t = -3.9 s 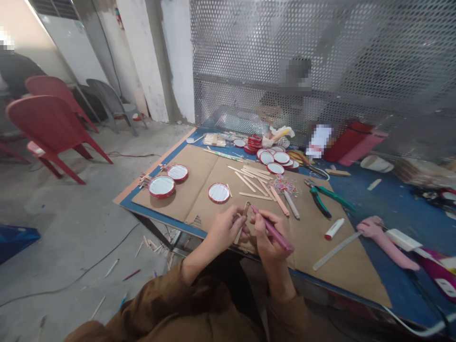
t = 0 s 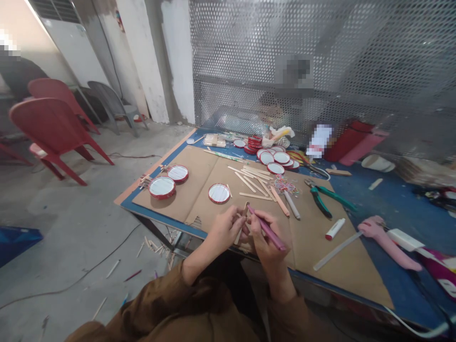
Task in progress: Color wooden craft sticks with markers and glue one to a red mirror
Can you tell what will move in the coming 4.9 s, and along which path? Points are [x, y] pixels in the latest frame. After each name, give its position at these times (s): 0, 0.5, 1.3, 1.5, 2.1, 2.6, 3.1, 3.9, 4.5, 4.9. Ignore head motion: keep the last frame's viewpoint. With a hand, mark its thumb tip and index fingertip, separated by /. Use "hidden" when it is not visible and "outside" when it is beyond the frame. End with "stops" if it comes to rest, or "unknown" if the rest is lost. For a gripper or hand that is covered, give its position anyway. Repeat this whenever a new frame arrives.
wooden craft stick: [242, 221] [243, 221] [243, 222] [242, 222] [243, 222] [243, 222] [250, 209] [254, 210] stops
magenta marker: [268, 229] [272, 232] [271, 230] [268, 229] [268, 230] [270, 230] [294, 212] [277, 224] stops
left hand: [247, 218]/[248, 218] [248, 218]/[247, 217] [246, 218]/[247, 218] [246, 218]/[247, 218] [248, 218]/[248, 218] [247, 218]/[247, 218] [258, 200]/[253, 203] [262, 206]/[260, 208] [260, 208]/[259, 208] [259, 208]/[259, 209]
right hand: [253, 219]/[252, 213] [255, 218]/[256, 213] [254, 219]/[253, 214] [254, 219]/[253, 214] [253, 220]/[253, 215] [253, 220]/[252, 214] [279, 199]/[279, 197] [265, 212]/[265, 207] [265, 211]/[266, 207] [263, 209]/[263, 206]

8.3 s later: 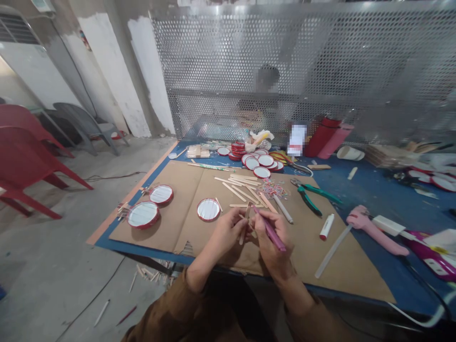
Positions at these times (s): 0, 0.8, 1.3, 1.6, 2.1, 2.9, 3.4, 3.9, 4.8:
wooden craft stick: [246, 222] [246, 223] [245, 222] [245, 222] [246, 221] [246, 222] [246, 222] [246, 222] [238, 214]
magenta marker: [271, 232] [269, 230] [271, 231] [268, 231] [270, 231] [277, 240] [278, 241] [279, 238] [301, 223]
left hand: [253, 219]/[250, 219] [252, 219]/[250, 221] [252, 219]/[250, 220] [251, 219]/[250, 219] [253, 218]/[250, 219] [253, 218]/[252, 217] [252, 219]/[252, 218] [252, 219]/[252, 217] [244, 210]/[238, 210]
right hand: [257, 217]/[257, 213] [256, 217]/[256, 214] [256, 217]/[256, 214] [254, 218]/[255, 215] [256, 217]/[256, 216] [254, 219]/[255, 214] [255, 219]/[255, 217] [258, 218]/[257, 215] [304, 213]/[292, 207]

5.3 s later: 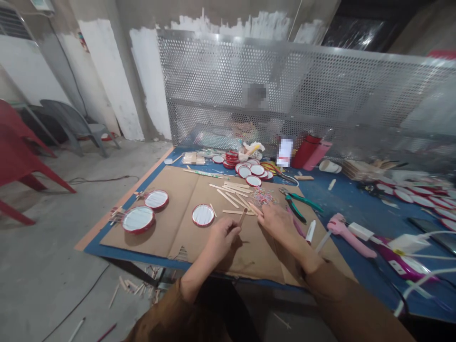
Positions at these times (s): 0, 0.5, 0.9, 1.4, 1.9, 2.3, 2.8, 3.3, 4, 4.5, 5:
peach marker: [257, 211] [279, 228] [285, 202] [287, 223] [267, 247] [262, 241] [261, 240] [260, 238] [260, 239] [258, 240] [264, 240]
right hand: [262, 211]/[262, 214] [279, 221]/[277, 221] [275, 197]/[270, 197] [282, 215]/[284, 217] [255, 233]/[253, 227] [251, 230]/[250, 223] [251, 229]/[250, 223] [250, 229]/[250, 222] [251, 228]/[250, 223] [250, 229]/[247, 225] [252, 229]/[253, 223]

